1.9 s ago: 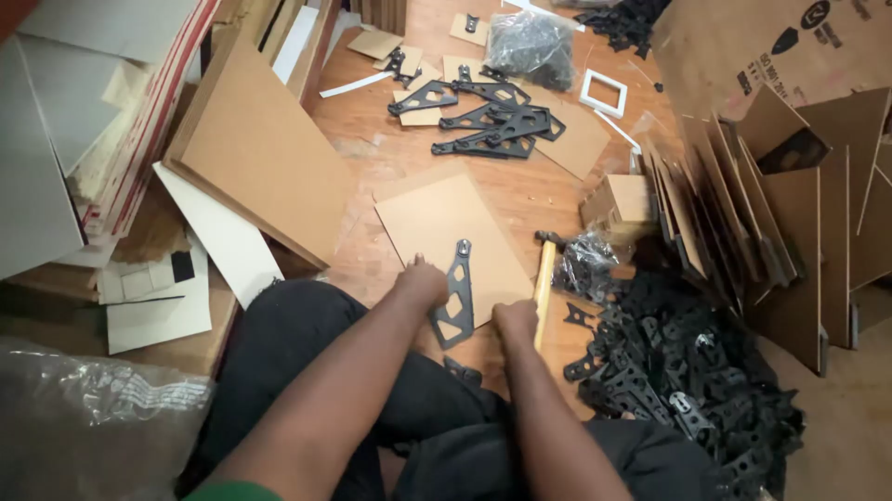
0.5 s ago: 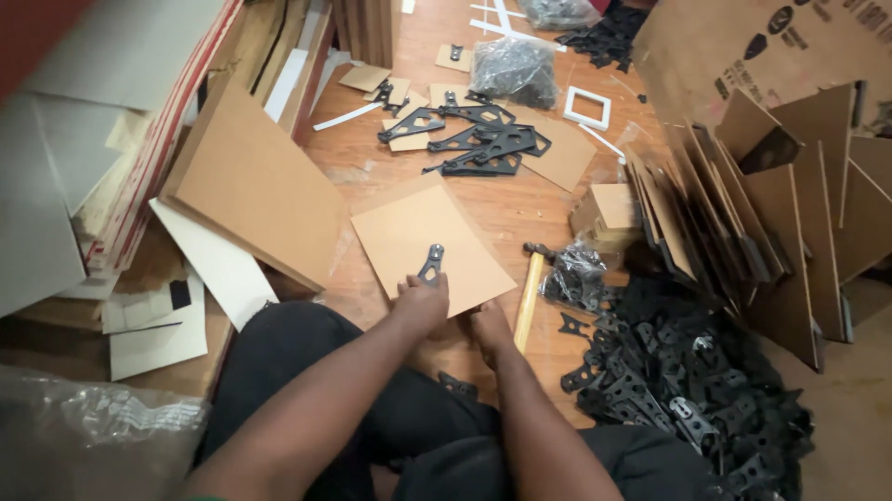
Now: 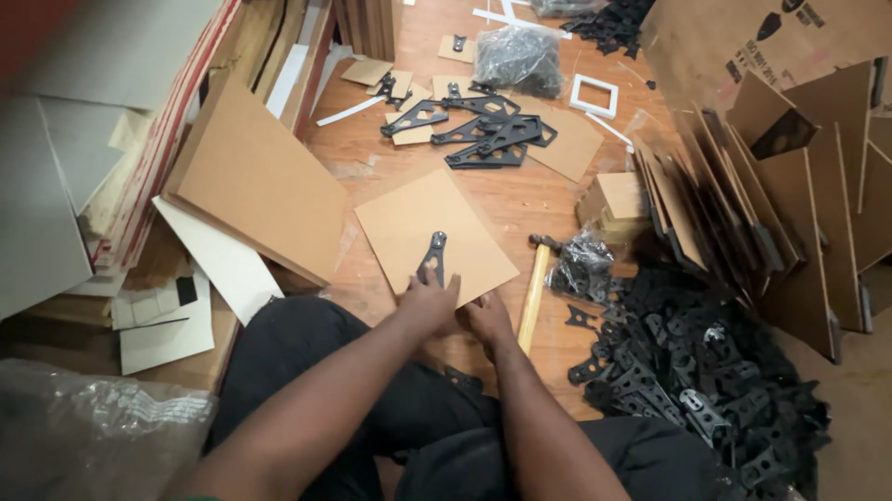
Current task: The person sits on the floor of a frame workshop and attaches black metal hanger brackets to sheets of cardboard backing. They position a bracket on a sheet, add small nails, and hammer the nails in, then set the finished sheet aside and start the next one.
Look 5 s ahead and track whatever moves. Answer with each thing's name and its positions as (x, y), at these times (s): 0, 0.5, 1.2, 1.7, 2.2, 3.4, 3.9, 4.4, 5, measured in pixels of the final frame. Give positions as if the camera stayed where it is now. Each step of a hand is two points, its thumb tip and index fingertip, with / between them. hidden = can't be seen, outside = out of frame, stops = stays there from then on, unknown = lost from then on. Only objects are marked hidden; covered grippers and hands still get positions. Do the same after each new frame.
wooden-handled hammer: (535, 288) (535, 288) (535, 288) (539, 255) (439, 242) (461, 251) (518, 266) (532, 314) (532, 314)
brown backing sheet: (433, 244) (430, 243) (456, 182) (431, 249) (424, 245) (424, 245) (436, 231) (602, 198) (799, 212)
black kite-shaped bracket: (431, 267) (420, 270) hidden hidden hidden hidden hidden (567, 254) hidden
left hand: (452, 315)/(456, 273) (451, 292)/(453, 269) (399, 169)/(400, 154) (379, 262)/(368, 246) (410, 306)/(425, 269) (413, 285)/(426, 264) (407, 256)/(407, 257) (500, 257)/(513, 263) (367, 277)/(365, 269)
right hand: (459, 304)/(458, 294) (449, 304)/(455, 277) (499, 306)/(495, 302) (525, 287)/(535, 298) (447, 272)/(461, 281) (459, 282)/(475, 290) (508, 281)/(518, 274) (588, 312)/(588, 302) (807, 280)/(821, 269)

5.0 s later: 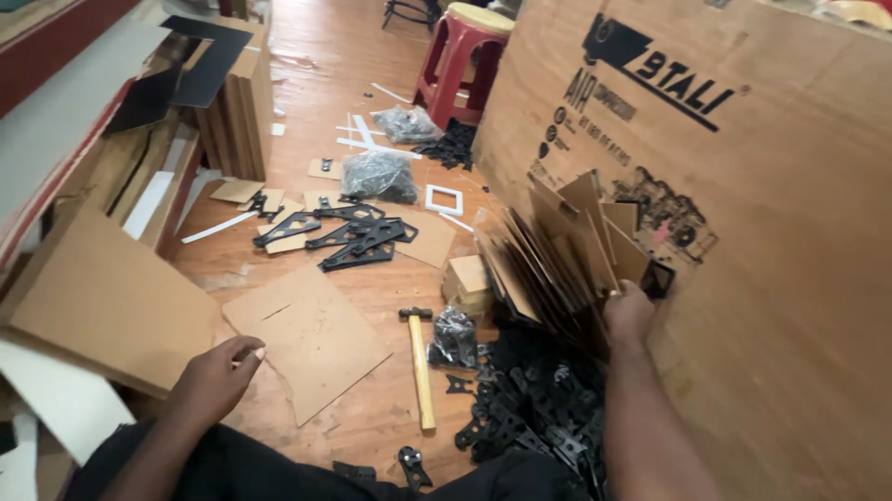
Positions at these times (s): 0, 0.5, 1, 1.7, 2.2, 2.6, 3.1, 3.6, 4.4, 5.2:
brown backing sheet: hidden (127, 329) (132, 298) (345, 357) (325, 344) (325, 344) (325, 344) (325, 344) (325, 344) (317, 329)
black kite-shaped bracket: hidden hidden hidden (378, 224) (378, 224) (378, 224) (378, 224) (378, 224) (378, 224) (353, 203)
small black hanger clip: (413, 466) (413, 466) (413, 466) (413, 466) (413, 466) (413, 466) (437, 445) (430, 436) (419, 420) (419, 420)
left hand: (260, 351)/(258, 345) (55, 318)/(13, 289) (69, 247)/(33, 250) (262, 326)/(246, 325) (371, 425)/(369, 409) (399, 434)/(399, 427) (443, 438)/(432, 427) (453, 454)/(449, 450) (400, 413)/(396, 393) (309, 347)/(327, 325)
right hand: (617, 291)/(624, 281) (546, 291)/(546, 280) (510, 295)/(508, 289) (442, 318)/(444, 321) (429, 347)/(434, 351) (424, 363)/(430, 364) (428, 345)/(435, 352) (416, 351)/(425, 357) (429, 307)/(431, 318) (360, 230)/(351, 222)

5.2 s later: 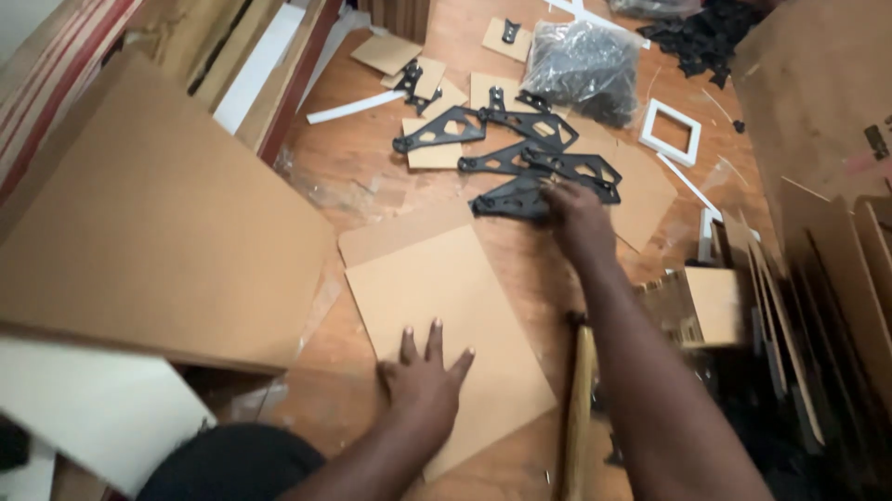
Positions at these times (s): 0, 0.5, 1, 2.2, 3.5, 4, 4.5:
brown backing sheet: (449, 341) (426, 327) (441, 294) stops
black kite-shaped bracket: (564, 167) (521, 419) (472, 420) (464, 415) (466, 399) (458, 393) (480, 385)
left hand: (439, 387)/(467, 351) (447, 363)/(451, 362) (430, 400)/(434, 388) (431, 401)/(433, 388) (470, 419)/(461, 378) (460, 424)/(455, 383) (453, 427)/(450, 416)
right hand: (553, 209)/(543, 192) (550, 327)/(540, 315) (479, 431)/(500, 419) (482, 418)/(490, 410) (477, 417)/(489, 415) (467, 413)/(481, 406) (513, 407)/(529, 399)

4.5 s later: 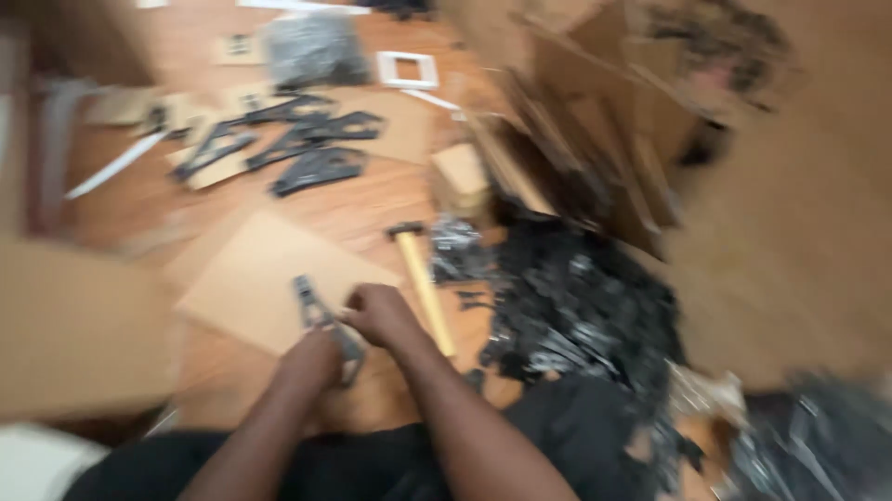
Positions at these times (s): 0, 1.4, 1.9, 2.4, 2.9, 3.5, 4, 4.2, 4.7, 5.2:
wooden-handled hammer: (421, 285) (421, 285) (421, 285) (421, 285) (421, 285) (421, 285) (421, 285) (421, 285) (421, 285) (357, 257)
black kite-shaped bracket: (323, 326) (289, 322) (297, 324) (298, 324) (297, 325) (285, 308) (282, 302) (284, 303) (282, 299) (289, 308)
left hand: (332, 370)/(326, 366) (296, 359)/(293, 351) (304, 353)/(298, 330) (312, 354)/(302, 343) (304, 346)/(305, 343) (317, 337)/(315, 334) (317, 333)/(312, 329) (319, 334)/(313, 328) (319, 336)/(316, 332) (314, 342)/(301, 313)
right hand: (339, 319)/(353, 308) (680, 391)/(686, 386) (685, 380)/(695, 373) (684, 340)/(677, 333) (376, 331)/(371, 325) (300, 270)/(302, 260) (260, 267)/(271, 255) (259, 268)/(269, 258) (264, 251)/(273, 247) (380, 284)/(397, 279)

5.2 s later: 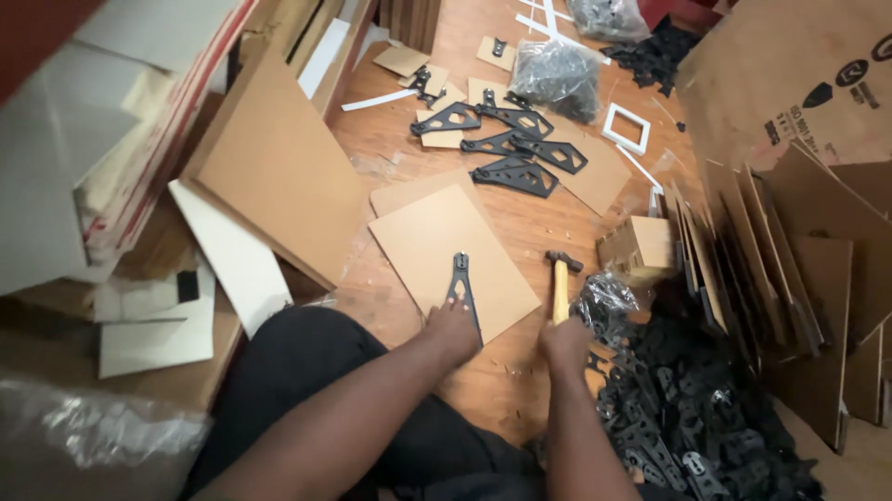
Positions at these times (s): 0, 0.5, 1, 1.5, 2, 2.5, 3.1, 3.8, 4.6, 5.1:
wooden-handled hammer: (560, 296) (484, 274) (513, 245) (532, 287) (513, 255) (513, 255) (513, 255) (513, 255) (493, 270) (486, 273)
left hand: (466, 339)/(466, 306) (463, 334)/(465, 313) (458, 328)/(461, 316) (460, 324)/(461, 316) (458, 331)/(460, 315) (466, 320)/(462, 310) (470, 331)/(465, 306) (468, 334)/(465, 315) (466, 327)/(462, 304) (465, 325)/(463, 305)
right hand: (545, 325)/(561, 330) (489, 306)/(493, 320) (497, 294)/(501, 306) (533, 307)/(542, 300) (491, 359)/(500, 353) (475, 264)/(476, 267) (457, 257)/(460, 261) (456, 255)/(467, 259) (496, 298)/(494, 306) (503, 296)/(501, 302)

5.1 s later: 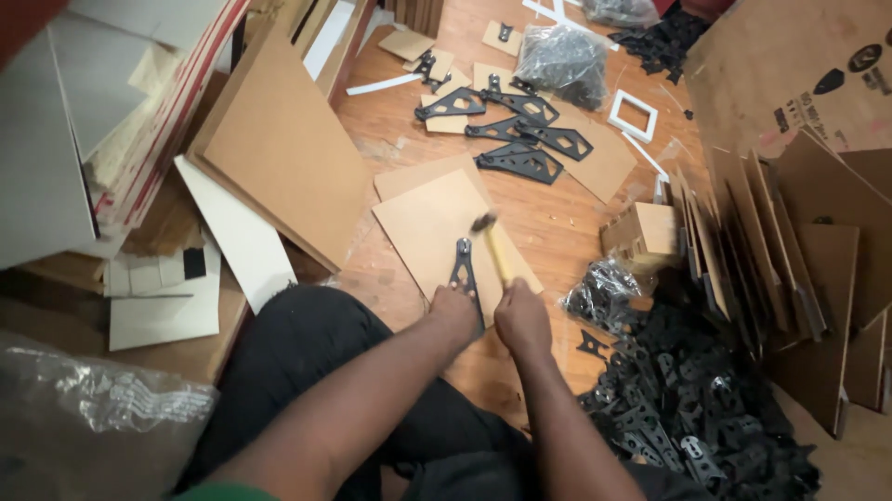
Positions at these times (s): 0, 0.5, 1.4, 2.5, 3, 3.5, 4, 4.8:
wooden-handled hammer: (498, 255) (495, 266) (585, 287) stops
brown backing sheet: (454, 246) (454, 246) (455, 244) (469, 247) (474, 237) (478, 220) (446, 203) (449, 218)
black kite-shaped bracket: (464, 283) (469, 275) (472, 303) (480, 265) (486, 250) (499, 255) (473, 267) (483, 247)
torn brown cardboard sheet: (421, 177) (421, 177) (421, 177) (421, 177) (444, 155) (457, 198) (435, 203) (449, 262)
left hand: (472, 310)/(471, 291) (470, 318)/(471, 300) (452, 279)/(439, 262) (426, 245)/(421, 247) (431, 236)/(442, 241) (459, 244)/(462, 235) (453, 245)/(467, 242) (457, 288)/(470, 276)
right hand: (512, 282)/(510, 289) (503, 285)/(506, 291) (490, 296)/(516, 287) (431, 307)/(477, 268) (442, 283)/(485, 255) (469, 269)/(498, 258) (457, 297)/(462, 251) (495, 290)/(482, 270)

